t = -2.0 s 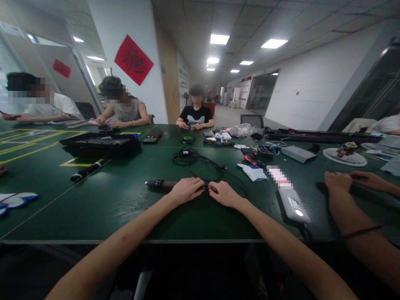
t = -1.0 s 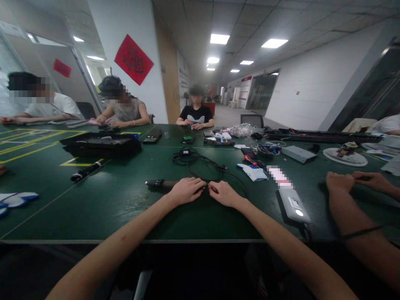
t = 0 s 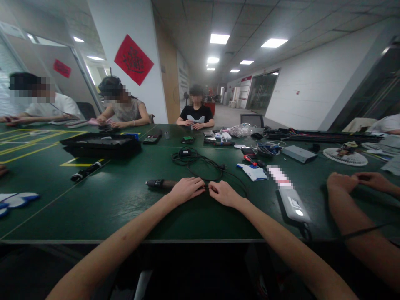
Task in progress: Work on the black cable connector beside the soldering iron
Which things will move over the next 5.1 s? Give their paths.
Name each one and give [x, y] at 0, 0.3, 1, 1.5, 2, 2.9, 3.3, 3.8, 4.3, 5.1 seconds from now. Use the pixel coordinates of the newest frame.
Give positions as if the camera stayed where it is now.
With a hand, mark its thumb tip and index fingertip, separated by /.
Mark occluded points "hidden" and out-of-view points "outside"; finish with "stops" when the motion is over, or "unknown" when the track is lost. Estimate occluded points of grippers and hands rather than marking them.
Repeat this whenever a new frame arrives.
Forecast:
left hand: [204, 191]/[203, 186] [203, 191]/[204, 187] [202, 191]/[204, 186] [202, 191]/[204, 187] [203, 190]/[203, 186] [204, 191]/[210, 184] [203, 191]/[212, 183] stops

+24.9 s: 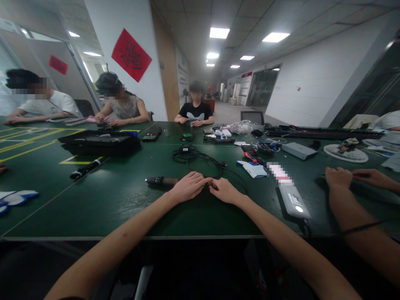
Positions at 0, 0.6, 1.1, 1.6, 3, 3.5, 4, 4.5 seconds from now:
dark soldering iron: [173, 182] [173, 182] [173, 182] [165, 179] [94, 190] [169, 177] [176, 177] [175, 179]
black cable with connector: [207, 162] [207, 162] [207, 162] [207, 161] [196, 167] [206, 163] stops
left hand: [203, 187]/[213, 179] [203, 188]/[212, 179] [204, 187]/[204, 183] [196, 178]/[196, 176] [136, 167]/[129, 168] [197, 185]/[199, 180] [195, 190]/[199, 179] [199, 187]/[203, 181]
right hand: [211, 187]/[212, 189] [210, 187]/[212, 189] [210, 187]/[211, 188] [210, 183]/[207, 179] [213, 182]/[210, 178] [212, 181]/[209, 181] [209, 193]/[212, 193] [210, 192]/[212, 192]

